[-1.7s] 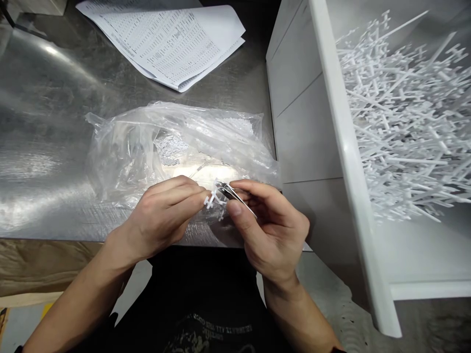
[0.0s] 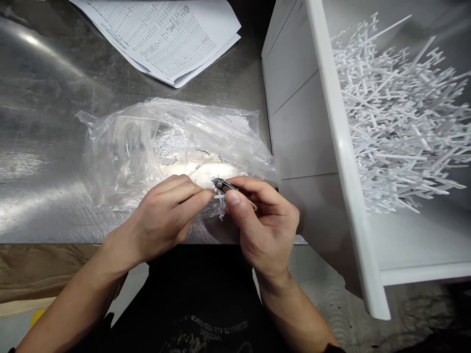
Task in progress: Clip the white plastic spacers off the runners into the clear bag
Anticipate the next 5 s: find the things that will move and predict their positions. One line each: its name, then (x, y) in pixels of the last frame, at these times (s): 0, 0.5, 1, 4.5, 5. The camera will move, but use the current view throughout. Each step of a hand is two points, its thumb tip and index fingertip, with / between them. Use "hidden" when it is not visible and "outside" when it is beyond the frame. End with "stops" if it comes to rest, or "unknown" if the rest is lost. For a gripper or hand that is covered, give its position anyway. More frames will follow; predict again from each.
metal nail clipper: (229, 188) (247, 192) (239, 203) (255, 265) (239, 256)
white plastic spacer runner: (219, 197) (215, 191) (213, 189) hidden hidden
left hand: (195, 197)/(212, 204) (196, 192)/(210, 194) (192, 193)/(208, 193) unknown
right hand: (221, 189)/(225, 185) (238, 191)/(241, 187) (231, 204)/(233, 196) (272, 274)/(240, 259) (248, 271)/(224, 250)

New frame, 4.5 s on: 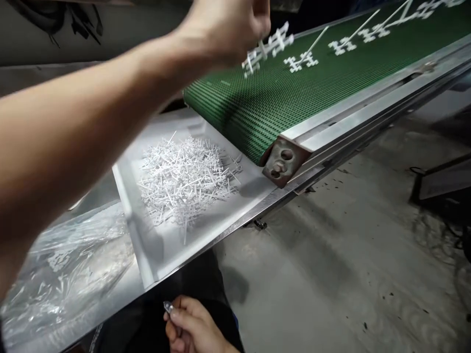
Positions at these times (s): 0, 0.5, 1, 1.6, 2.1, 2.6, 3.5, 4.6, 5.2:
metal nail clipper: (169, 309) (107, 304) (93, 262) (93, 260) (95, 260) (101, 254) (90, 259) (109, 267) (96, 272)
white plastic spacer runner: hidden (66, 318) (91, 280) (93, 279) (95, 278) (97, 273) (102, 272) (94, 274) (92, 266)
right hand: (169, 306)/(168, 314) (96, 309)/(107, 308) (83, 270)/(94, 265) (86, 268)/(90, 264) (81, 272)/(91, 264) (92, 259)/(100, 259) (75, 266)/(87, 267) (99, 274)/(102, 270) (91, 280)/(89, 277)

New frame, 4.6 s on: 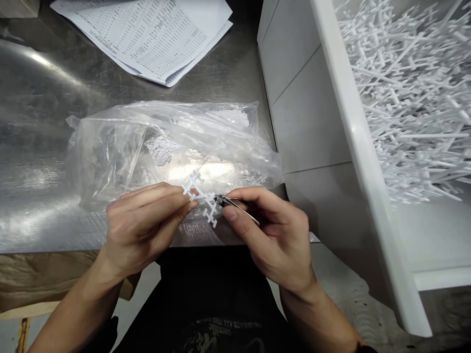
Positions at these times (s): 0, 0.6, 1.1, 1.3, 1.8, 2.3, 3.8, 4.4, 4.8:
metal nail clipper: (233, 205) (224, 208) (225, 212) (225, 200) (241, 204) (227, 188) (220, 180) (235, 206) (232, 195)
white plastic spacer runner: (204, 198) (201, 187) (202, 189) (203, 186) (188, 194) (208, 201) (214, 195) (205, 195) (208, 189)
left hand: (189, 202)/(192, 203) (192, 195)/(194, 196) (189, 194)/(192, 199) (194, 189)/(199, 191) (186, 193)/(201, 192) (194, 202)/(197, 220) (196, 197)/(204, 202) (187, 201)/(198, 199) (193, 192)/(200, 199)
right hand: (219, 207)/(222, 203) (214, 213)/(216, 210) (211, 215)/(213, 211) (217, 198)/(217, 205) (232, 208)/(235, 201) (210, 190)/(216, 180) (210, 178)/(210, 185) (223, 207)/(227, 204) (223, 196)/(224, 199)

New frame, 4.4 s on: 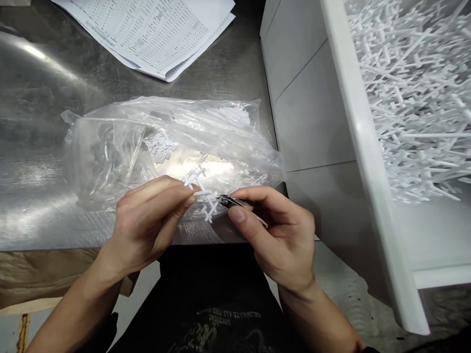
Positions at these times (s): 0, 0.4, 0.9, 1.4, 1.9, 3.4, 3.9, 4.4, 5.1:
metal nail clipper: (235, 205) (232, 194) (227, 212) (230, 198) (244, 198) (269, 207) (217, 199) (248, 206) (235, 195)
white plastic spacer runner: (205, 193) (208, 187) (205, 186) (209, 181) (193, 198) hidden hidden hidden hidden
left hand: (186, 199)/(198, 197) (193, 191)/(200, 198) (193, 191)/(201, 197) (195, 186)/(200, 191) (186, 200)/(198, 204) unknown
right hand: (223, 206)/(227, 203) (223, 194)/(224, 198) (213, 214)/(217, 207) (220, 193)/(221, 199) (239, 198)/(236, 192) (254, 229)/(239, 203) (180, 224)/(207, 191) (255, 215)/(238, 202) (223, 200)/(234, 191)

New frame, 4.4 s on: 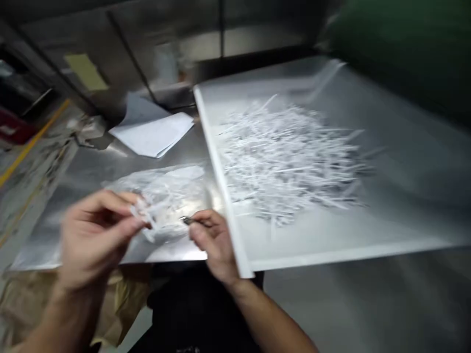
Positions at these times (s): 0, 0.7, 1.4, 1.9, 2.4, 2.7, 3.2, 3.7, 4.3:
metal nail clipper: (189, 221) (182, 214) (182, 216) (185, 210) (177, 218) (181, 212) (191, 222) (191, 221) (186, 225)
white plastic spacer runner: (148, 217) (164, 227) (170, 225) (170, 220) (167, 221) (173, 220) (167, 216) stops
left hand: (150, 223)/(139, 223) (168, 233)/(169, 233) (170, 234)/(171, 235) (171, 229)/(177, 230) (169, 230)/(176, 234) (173, 229)/(176, 232) (167, 225)/(168, 225) stops
right hand: (185, 222)/(189, 221) (175, 218)/(182, 213) (174, 217)/(178, 214) (178, 208)/(183, 210) (169, 217)/(174, 217) (175, 210)/(178, 213) (185, 222)/(188, 220) (185, 220)/(186, 220) (179, 228)/(182, 223)

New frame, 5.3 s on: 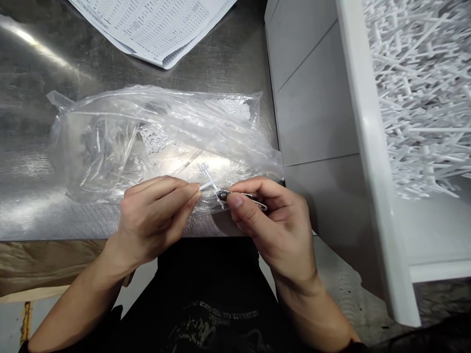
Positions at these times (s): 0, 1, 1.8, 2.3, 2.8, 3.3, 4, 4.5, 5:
metal nail clipper: (236, 198) (231, 186) (232, 178) (232, 179) (232, 188) (229, 190) (233, 179) (236, 211) (234, 203)
white plastic spacer runner: (212, 183) (209, 189) (216, 195) (215, 195) (216, 197) (217, 198) (219, 194) (210, 185) (210, 182)
left hand: (197, 193)/(209, 199) (191, 192)/(204, 198) (193, 200)/(204, 203) (196, 200)/(201, 207) (197, 199)/(203, 205) (190, 197)/(205, 206) (197, 193)/(204, 199) (190, 189)/(199, 189) (189, 190)/(200, 192)
right hand: (218, 192)/(227, 198) (222, 192)/(223, 176) (222, 179)/(225, 174) (212, 181)/(224, 177) (218, 191)/(225, 186) (212, 193)/(219, 189) (218, 180)/(229, 178) (218, 217)/(229, 208) (222, 201)/(225, 199)

